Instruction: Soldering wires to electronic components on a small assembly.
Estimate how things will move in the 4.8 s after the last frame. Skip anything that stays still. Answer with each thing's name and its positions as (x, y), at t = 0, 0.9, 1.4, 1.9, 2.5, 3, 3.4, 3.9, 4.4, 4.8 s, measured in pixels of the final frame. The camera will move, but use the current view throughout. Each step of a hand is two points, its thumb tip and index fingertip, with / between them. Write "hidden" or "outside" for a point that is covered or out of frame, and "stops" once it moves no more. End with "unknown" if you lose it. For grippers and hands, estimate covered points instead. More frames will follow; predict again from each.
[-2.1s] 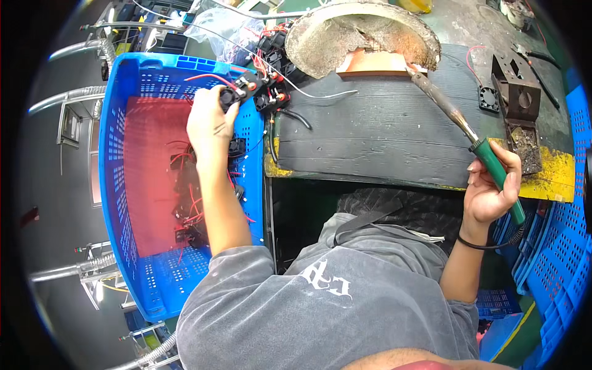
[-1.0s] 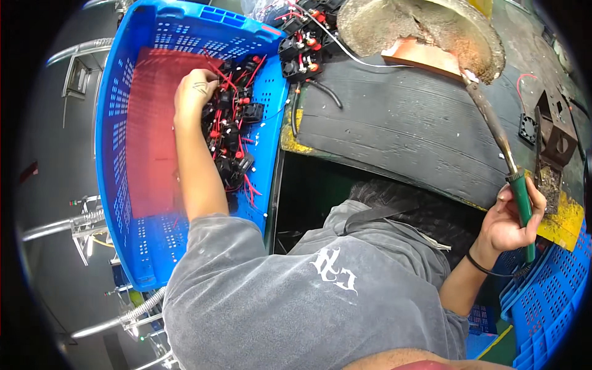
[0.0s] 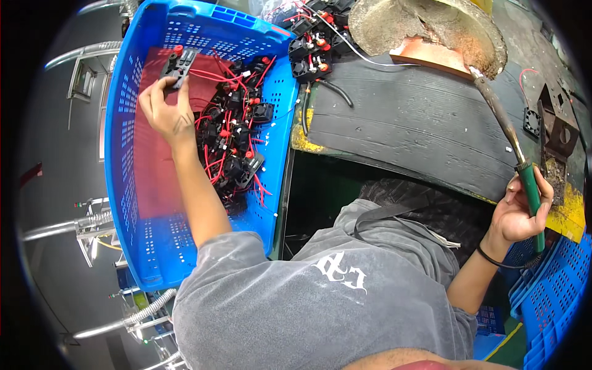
green-handled soldering iron: (520, 157) (526, 166) (527, 168) (526, 171) (523, 166) (524, 169) (523, 169) (528, 172) (531, 157) (532, 154)
silver solder wire: (333, 31) (333, 31) (333, 31) (333, 31) (333, 31) (333, 31) (329, 40) (355, 30) (352, 28) (350, 30)
black fan assembly with red wires: (179, 68) (399, 124) (419, 157) (429, 123) (432, 76) stops
left hand: (186, 78)/(174, 78) (385, 110)/(371, 107) (406, 170)/(413, 132) (410, 135)/(428, 101) (422, 83)/(424, 54) (404, 84)/(399, 57) (363, 79)/(366, 72) (404, 78)/(411, 60) (394, 82)/(408, 65) (395, 83)/(409, 65)
right hand: (547, 205)/(536, 168) (553, 215)/(543, 173) (553, 217)/(544, 176) (551, 221)/(543, 181) (551, 219)/(542, 179) (551, 221)/(540, 180) (549, 221)/(538, 181) (554, 223)/(544, 181) (571, 195)/(551, 157) (574, 185)/(549, 153)

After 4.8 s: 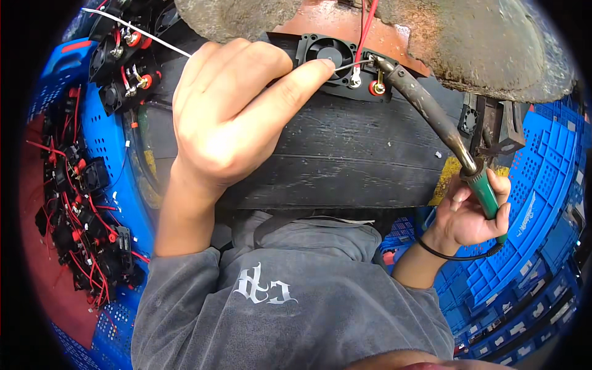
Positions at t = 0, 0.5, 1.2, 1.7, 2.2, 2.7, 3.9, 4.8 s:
silver solder wire: (182, 53) (187, 62) (189, 59) (187, 63) (188, 60) (194, 59) (208, 58) (223, 55)
left hand: (285, 91)/(321, 63) (287, 88)/(326, 62) (294, 85)/(330, 61) (293, 90)/(328, 62) (300, 83)/(331, 60) (305, 81)/(334, 59) (312, 85)/(340, 68) (315, 88)/(347, 70)

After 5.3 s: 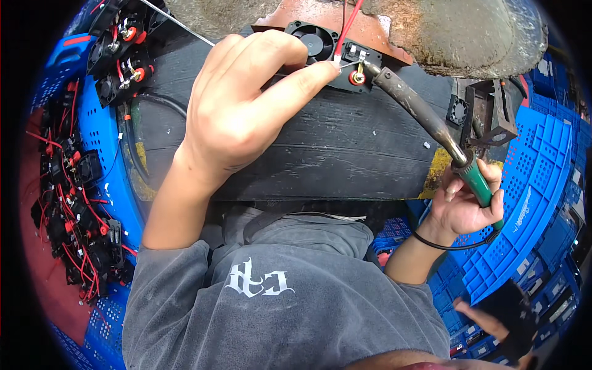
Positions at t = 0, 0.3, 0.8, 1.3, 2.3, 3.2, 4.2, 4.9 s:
green-handled soldering iron: (458, 155) (458, 150) (459, 149) (458, 156) (456, 156) (443, 145) (436, 140) (436, 147)
silver solder wire: (206, 41) (209, 43) (204, 48) (221, 48) (234, 70) hidden hidden hidden
black fan assembly with red wires: (332, 56) (332, 56) (332, 56) (332, 56) (332, 56) (343, 60) (103, 218) (66, 80)
left hand: (293, 86)/(326, 64) (300, 76)/(328, 56) (307, 74)/(327, 55) (311, 80)/(331, 62) (293, 71)/(323, 58) (306, 68)/(342, 22) (108, 231)/(79, 193) (69, 94)/(61, 68)
right hand: (503, 197)/(485, 168) (504, 193)/(485, 162) (505, 189)/(482, 156) (503, 197)/(485, 168) (502, 194)/(481, 160) (475, 190)/(463, 154) (470, 183)/(455, 149) (470, 185)/(452, 151)

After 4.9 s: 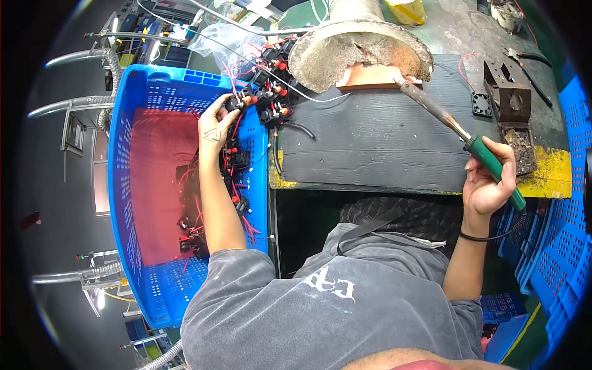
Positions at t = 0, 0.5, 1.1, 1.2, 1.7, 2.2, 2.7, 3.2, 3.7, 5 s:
green-handled soldering iron: (466, 137) (468, 138) (472, 136) (470, 136) (471, 138) (472, 136) (468, 136) (457, 131) (460, 125) (456, 130)
black fan assembly with red wires: (239, 103) (255, 87) stops
black fan assembly with red wires: hidden hidden (205, 141) (205, 141) (207, 136) (188, 132) (269, 134) (352, 155) (346, 155) (327, 148)
left hand: (238, 112)/(232, 96) (257, 94)/(247, 82) (200, 135)/(195, 132) (203, 136)/(199, 128) (216, 130)/(213, 122) (180, 144)/(181, 128) (247, 156)/(250, 122) (331, 169)/(354, 134) (336, 168)/(339, 132) (322, 154)/(331, 137)

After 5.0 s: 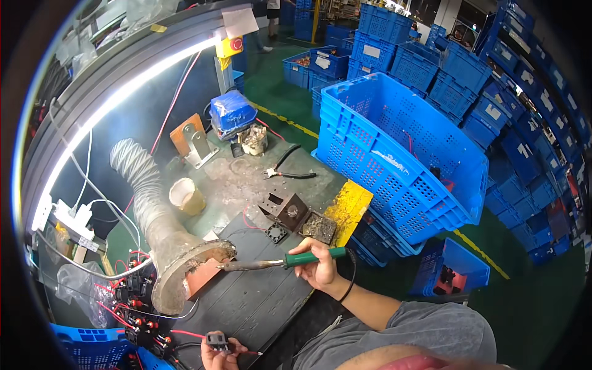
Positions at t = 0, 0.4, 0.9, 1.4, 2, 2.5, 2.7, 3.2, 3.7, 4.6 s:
green-handled soldering iron: (274, 263) (276, 264) (275, 267) (277, 265) (282, 263) (294, 250) (295, 248) (294, 251) stops
black fan assembly with red wires: (218, 343) (216, 350) (199, 349) (198, 359) (206, 361) (210, 354) (209, 353) (223, 357) (225, 321) (212, 283)
left hand: (220, 350)/(213, 335) (208, 348)/(198, 331) (195, 350)/(185, 334) (190, 366)/(179, 356) (195, 369)/(183, 356) (196, 342)/(171, 334) (200, 351)/(167, 345) (237, 365)/(212, 350) (236, 337)/(213, 310) (215, 296)/(198, 269)
right hand: (315, 245)/(294, 254) (316, 247)/(293, 256) (312, 250)/(291, 260) (315, 247)/(294, 256) (321, 243)/(302, 252) (330, 235)/(306, 239) (331, 233)/(305, 236) (331, 236)/(305, 240) stops

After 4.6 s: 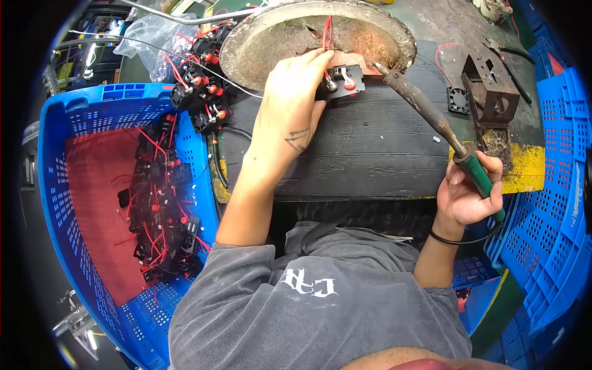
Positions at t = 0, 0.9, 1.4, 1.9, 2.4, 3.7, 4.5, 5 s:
green-handled soldering iron: (459, 148) (463, 148) (465, 145) (462, 143) (459, 145) (465, 135) (470, 141) (466, 131)
silver solder wire: (194, 63) (194, 63) (212, 77) (210, 108) (237, 91) stops
left hand: (323, 100)/(331, 54) (339, 113)/(348, 79) (269, 110)/(269, 97) (280, 121)/(280, 109) (315, 101)/(319, 87) (315, 111)/(323, 84) (316, 111)/(324, 86) (312, 108)/(320, 85)
right hand: (503, 187)/(482, 153) (505, 188)/(485, 154) (507, 188)/(487, 151) (505, 185)/(483, 148) (507, 184)/(480, 149) (523, 162)/(487, 131) (531, 167)/(492, 139) (531, 156)/(489, 128)

